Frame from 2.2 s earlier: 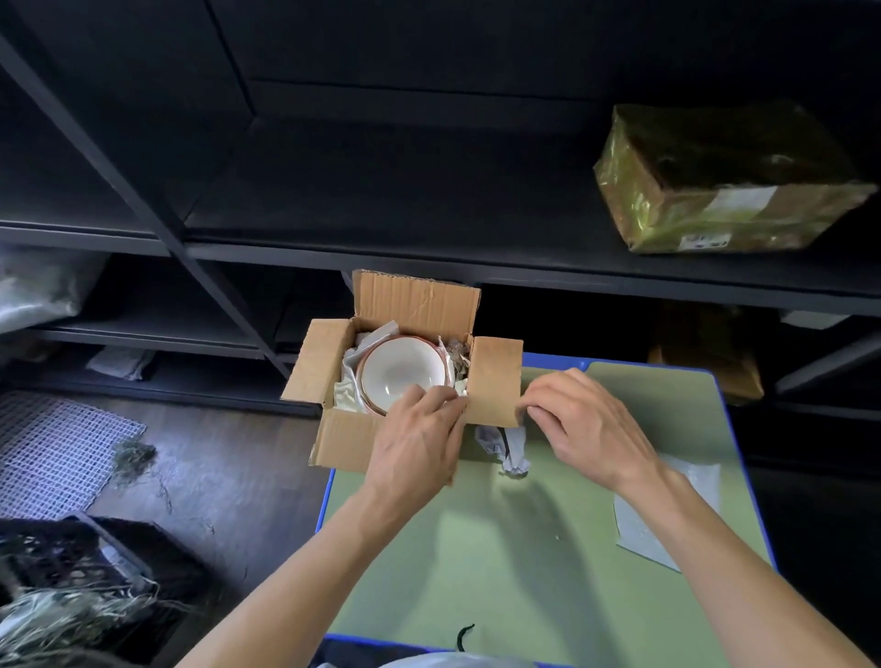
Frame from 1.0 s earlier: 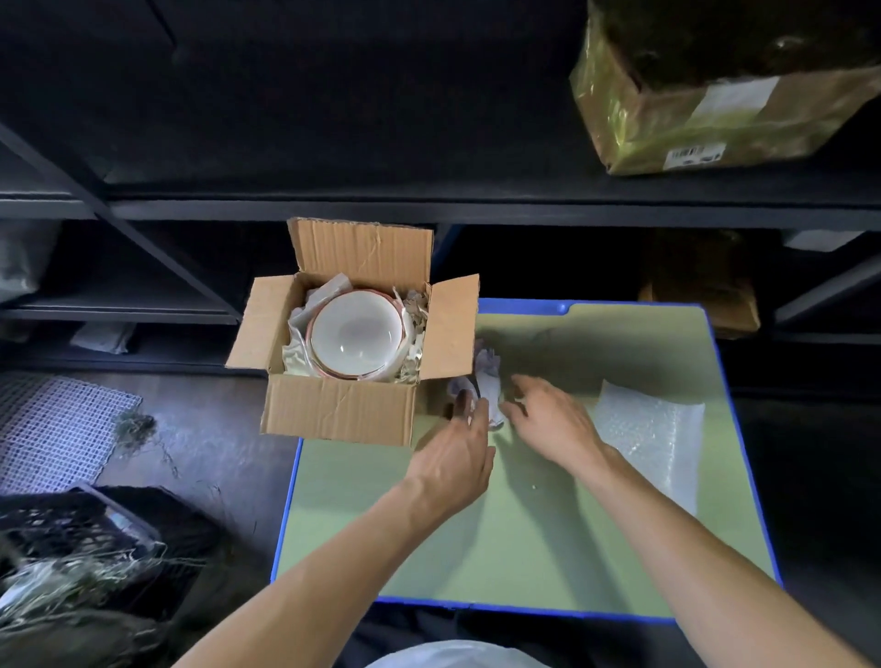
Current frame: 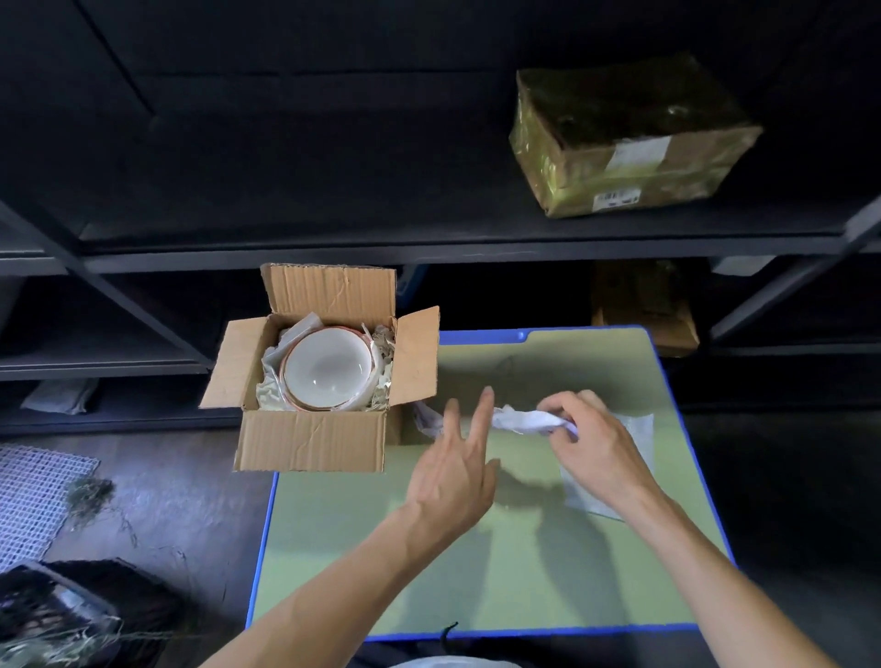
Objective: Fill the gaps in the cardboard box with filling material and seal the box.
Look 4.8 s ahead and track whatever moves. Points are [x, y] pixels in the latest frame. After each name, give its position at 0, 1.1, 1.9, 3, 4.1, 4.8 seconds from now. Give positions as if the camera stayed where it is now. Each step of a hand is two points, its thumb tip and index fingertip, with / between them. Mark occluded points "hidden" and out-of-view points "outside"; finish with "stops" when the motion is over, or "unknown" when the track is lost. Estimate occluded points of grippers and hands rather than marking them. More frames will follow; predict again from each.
crumpled white paper: [527, 420] [363, 348] [357, 348] [353, 368] [356, 358] [372, 370]
left hand: [495, 453]/[484, 388] [366, 334]/[370, 317] [369, 331]/[385, 331] [370, 355]/[382, 339] [349, 378]/[363, 357] [358, 387]/[375, 352]
right hand: [562, 433]/[538, 418] [391, 371]/[388, 350] [377, 380]/[383, 347] [354, 443]/[347, 427] [342, 416]/[358, 417] [352, 422]/[350, 431]

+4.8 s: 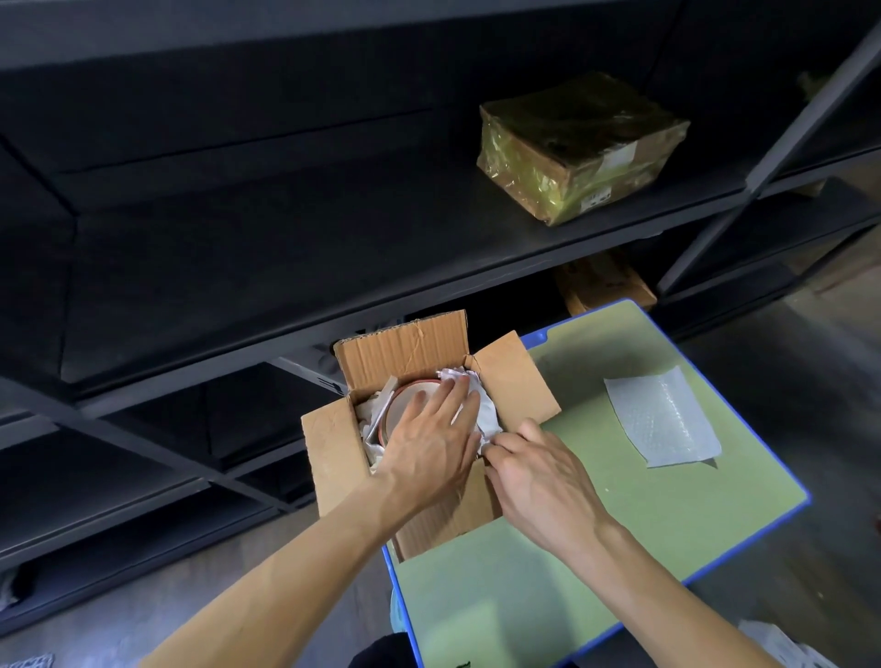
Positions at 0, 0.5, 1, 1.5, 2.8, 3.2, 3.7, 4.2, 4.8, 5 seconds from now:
crumpled white paper: hidden hidden [519, 443] [519, 443] [582, 459] [592, 480] [483, 478] [386, 441] stops
left hand: [475, 431]/[468, 393] [480, 426]/[473, 405] [552, 478]/[540, 496] [564, 503]/[544, 467] [587, 493]/[580, 486] [586, 492]/[589, 482] [495, 484]/[472, 473] [388, 461]/[369, 433] [379, 467]/[370, 460] [380, 467]/[373, 448]
right hand: [497, 466]/[493, 477] [521, 450]/[513, 457] [560, 469]/[566, 475] [567, 459]/[547, 442] [610, 485]/[587, 471] [597, 476]/[583, 466] [487, 457]/[447, 447] [400, 406]/[380, 425] [384, 404]/[364, 420] [375, 417]/[359, 424]

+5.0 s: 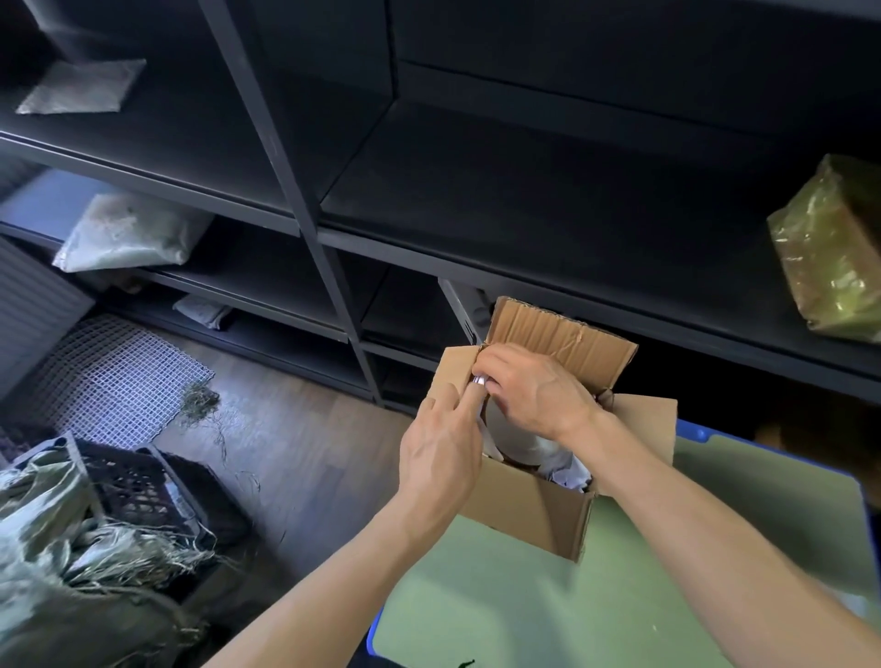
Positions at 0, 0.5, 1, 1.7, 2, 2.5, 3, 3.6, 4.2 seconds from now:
crumpled white paper: [482, 399] [477, 396] [480, 402] [484, 393] [482, 398] [479, 398] [472, 416] [470, 412] [474, 419]
left hand: [467, 419]/[473, 401] [466, 414]/[467, 393] [477, 412]/[465, 407] [487, 419]/[476, 387] [471, 422]/[471, 414] [480, 427]/[473, 405] [474, 439]/[479, 421] [471, 421]/[485, 411] [478, 430]/[484, 405]
right hand: [492, 379]/[476, 375] [506, 370]/[488, 369] [490, 379]/[475, 373] [503, 380]/[482, 369] [506, 385]/[483, 370] [530, 404]/[494, 366] [480, 415]/[489, 368] [465, 427]/[484, 373] [471, 426]/[488, 366]

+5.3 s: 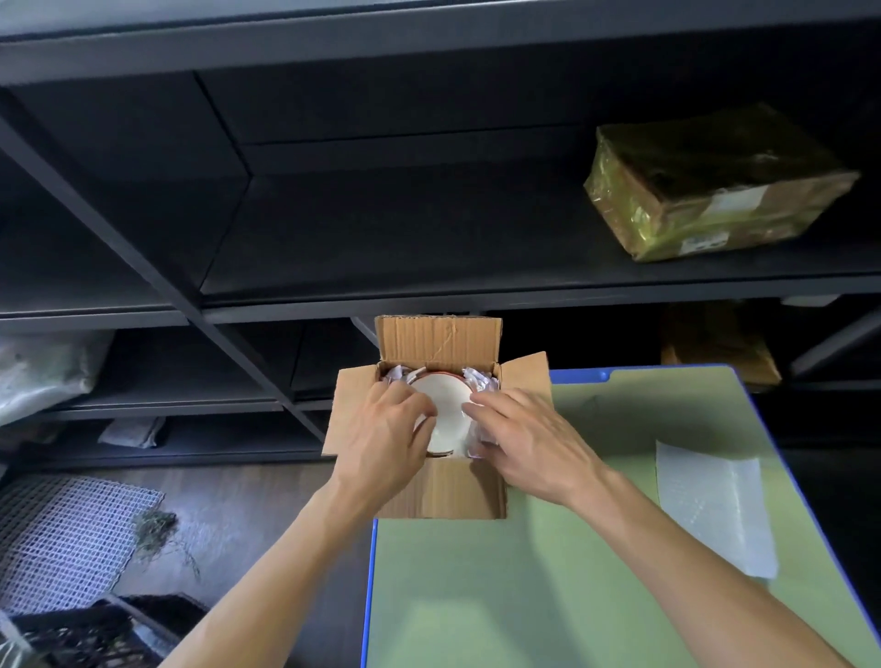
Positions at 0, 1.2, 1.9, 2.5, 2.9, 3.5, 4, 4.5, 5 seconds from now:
crumpled white paper: [398, 377] [382, 409] [382, 409] hidden hidden hidden hidden hidden hidden
bubble wrap sheet: [716, 505] [710, 507] [674, 487] [447, 454] [435, 407] [422, 411] [429, 411] stops
left hand: [424, 415]/[426, 420] [673, 541]/[669, 522] [656, 420]/[652, 397] [386, 405]/[391, 387] [395, 383]/[400, 364] [411, 440]/[411, 374] [394, 432]/[405, 373] [398, 439]/[406, 372] [400, 447]/[417, 386]
right hand: [479, 445]/[468, 409] [740, 556]/[769, 512] [712, 458]/[695, 443] [494, 405]/[482, 389] [483, 390]/[471, 367] [445, 417]/[467, 373] [472, 435]/[466, 372] [478, 434]/[473, 370] [499, 425]/[475, 374]

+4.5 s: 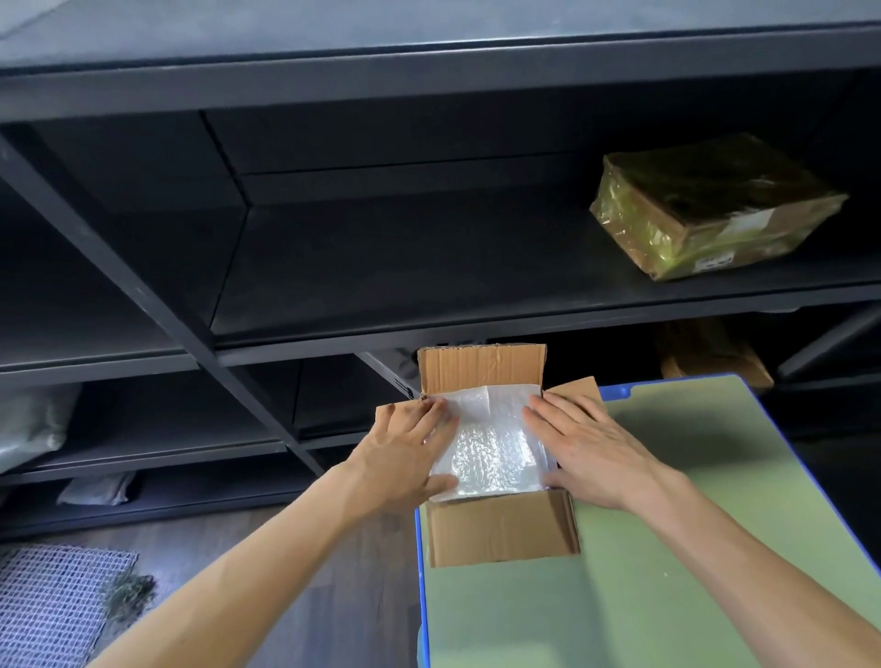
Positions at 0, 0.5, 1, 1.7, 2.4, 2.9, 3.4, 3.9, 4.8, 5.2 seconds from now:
left hand: [456, 477]/[453, 405] [457, 486]/[468, 419] [450, 484]/[464, 413] [471, 487]/[478, 404] [449, 487]/[468, 396] [449, 484]/[465, 401] [462, 444]/[465, 400] [425, 471]/[421, 428] [442, 451]/[452, 414] [472, 464]/[466, 426]
right hand: [537, 465]/[523, 399] [562, 455]/[529, 404] [529, 473]/[516, 401] [507, 472]/[483, 393] [526, 472]/[504, 391] [535, 473]/[513, 395] [558, 442]/[533, 402] [589, 435]/[563, 424] [548, 466]/[522, 457] [527, 466]/[505, 422]

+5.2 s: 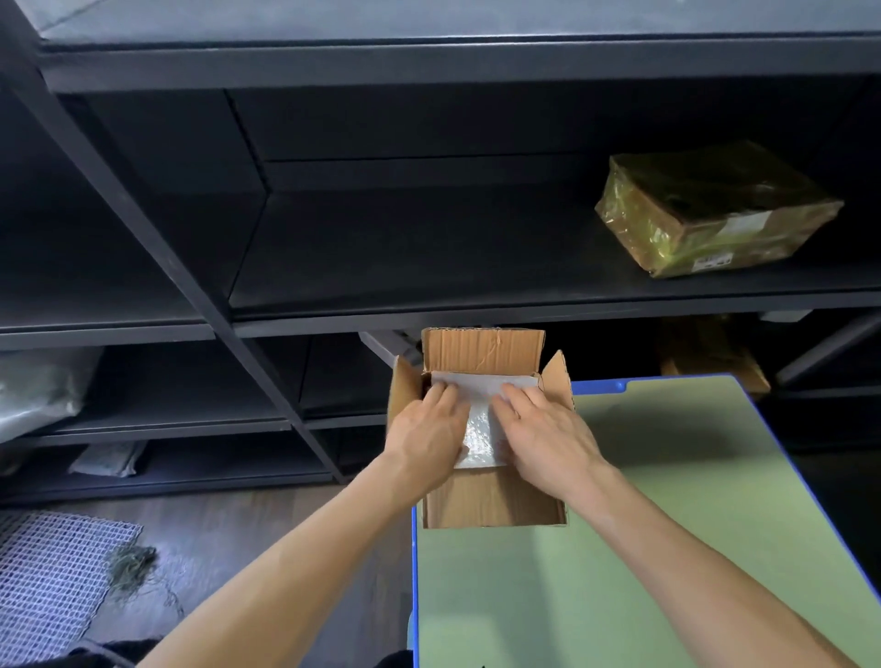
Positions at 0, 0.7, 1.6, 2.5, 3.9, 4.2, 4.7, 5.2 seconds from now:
left hand: [467, 436]/[463, 401] [458, 454]/[461, 385] [438, 429]/[436, 384] [492, 429]/[488, 395] [503, 525]/[496, 455] [485, 434]/[482, 405] [492, 433]/[472, 377] [482, 442]/[478, 358]
right hand: [518, 440]/[500, 399] [519, 437]/[497, 388] [525, 436]/[525, 388] [528, 436]/[504, 409] [505, 429]/[500, 393] [505, 404]/[500, 404] [498, 492]/[505, 395] [492, 442]/[501, 371]

